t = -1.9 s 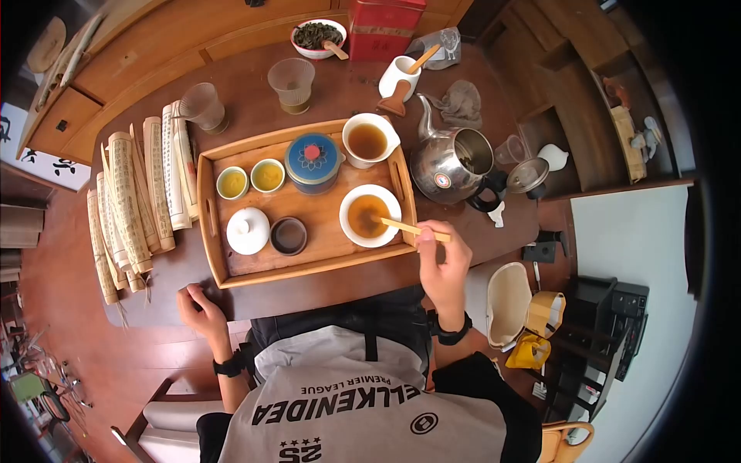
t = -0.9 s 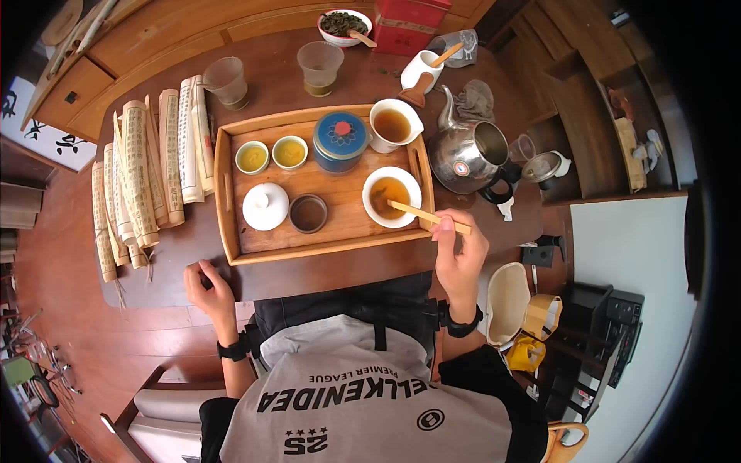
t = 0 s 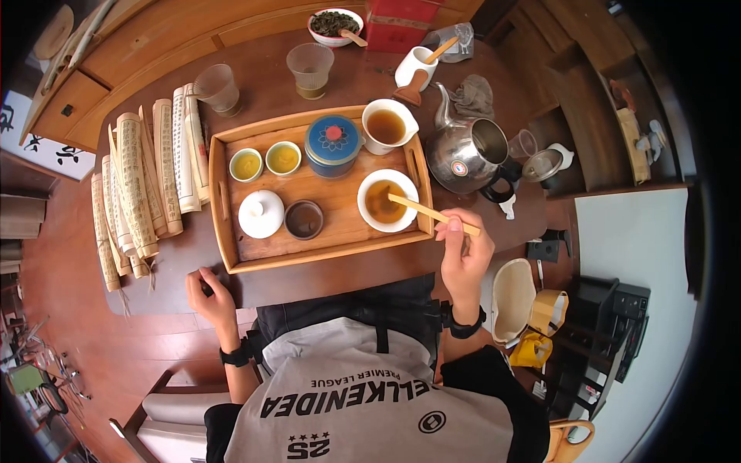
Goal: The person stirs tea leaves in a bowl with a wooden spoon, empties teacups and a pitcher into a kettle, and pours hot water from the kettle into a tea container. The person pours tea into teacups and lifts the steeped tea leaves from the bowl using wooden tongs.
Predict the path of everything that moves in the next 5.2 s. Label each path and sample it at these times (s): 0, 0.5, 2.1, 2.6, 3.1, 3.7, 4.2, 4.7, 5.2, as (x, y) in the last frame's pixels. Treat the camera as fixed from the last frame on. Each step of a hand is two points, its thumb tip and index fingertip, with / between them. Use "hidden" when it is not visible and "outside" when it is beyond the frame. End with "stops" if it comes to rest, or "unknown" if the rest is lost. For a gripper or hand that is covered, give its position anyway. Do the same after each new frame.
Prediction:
long thin wooden tea spoon: (433, 214) (429, 212) (417, 222) (433, 216) (423, 224) (426, 219) (416, 224) (425, 219) (422, 222)
right hand: (450, 220)/(445, 214) (445, 219)/(441, 213) (431, 226)/(427, 219) (445, 225)/(441, 215) (437, 230)/(431, 221) (438, 225)/(434, 216) (426, 230)/(421, 222) (433, 226)/(429, 217) (430, 227)/(426, 217)

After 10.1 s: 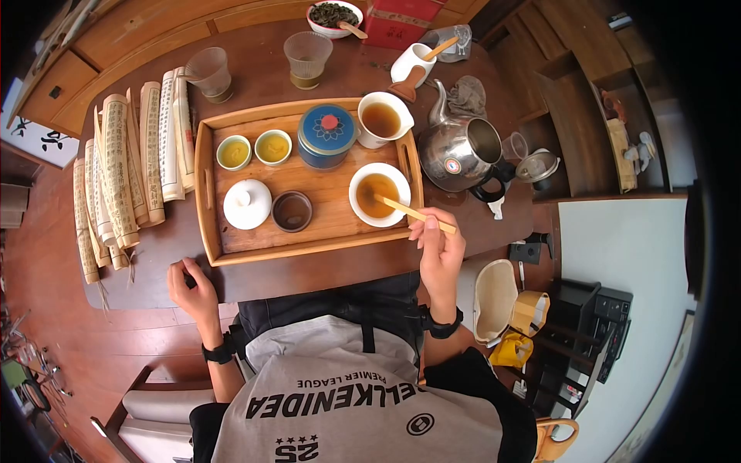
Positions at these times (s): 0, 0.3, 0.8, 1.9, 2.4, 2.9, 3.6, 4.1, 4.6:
long thin wooden tea spoon: (416, 214) (413, 214) (417, 212) (437, 206) (431, 210) (421, 218) (417, 215) (421, 211) (425, 209)
right hand: (427, 219)/(420, 211) (433, 218)/(421, 211) (446, 214)/(431, 208) (468, 220)/(456, 209) (458, 224)/(449, 212) (428, 222)/(422, 217) (437, 220)/(427, 213) (451, 220)/(441, 211) (449, 217)/(440, 209)

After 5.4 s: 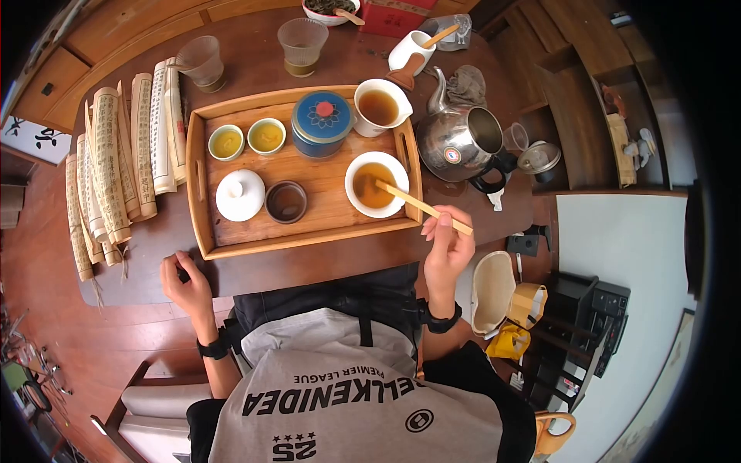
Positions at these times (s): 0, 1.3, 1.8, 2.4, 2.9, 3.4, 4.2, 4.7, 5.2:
long thin wooden tea spoon: (424, 207) (419, 200) (433, 209) (418, 209) (412, 207) (416, 203) (434, 199) (448, 199) (438, 202)
right hand: (442, 216)/(437, 207) (455, 207)/(441, 200) (463, 222)/(453, 212) (422, 215)/(421, 207) (429, 211)/(422, 204) (446, 208)/(434, 202) (467, 207)/(456, 201) (484, 212)/(471, 203) (473, 213)/(461, 204)

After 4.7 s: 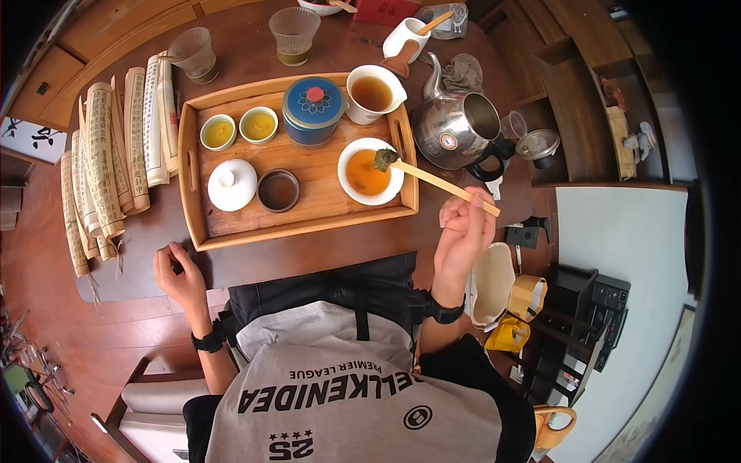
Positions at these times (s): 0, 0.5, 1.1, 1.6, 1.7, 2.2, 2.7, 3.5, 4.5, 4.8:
long thin wooden tea spoon: (445, 185) (434, 188) (430, 190) (421, 191) (419, 191) (417, 190) (411, 194) (423, 187) (416, 186) (421, 181)
right hand: (481, 199)/(468, 189) (470, 199)/(458, 190) (462, 201)/(450, 192) (442, 201)/(433, 192) (440, 201)/(432, 191) (435, 200)/(427, 190) (434, 196)/(422, 191) (449, 195)/(439, 187) stops

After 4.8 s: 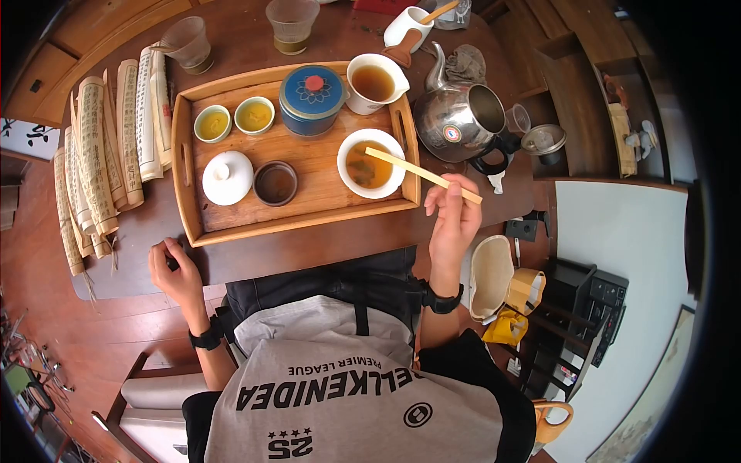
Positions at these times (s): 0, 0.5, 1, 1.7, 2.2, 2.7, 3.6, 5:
long thin wooden tea spoon: (424, 174) (418, 178) (413, 183) (419, 176) (422, 184) (437, 187) (415, 189) (414, 190)
right hand: (455, 186)/(445, 176) (429, 183)/(422, 173) (439, 183)/(427, 179) (458, 181)/(445, 175) (452, 191)/(440, 183) (469, 201)/(460, 190) (421, 194)/(423, 183) (421, 192)/(424, 185)

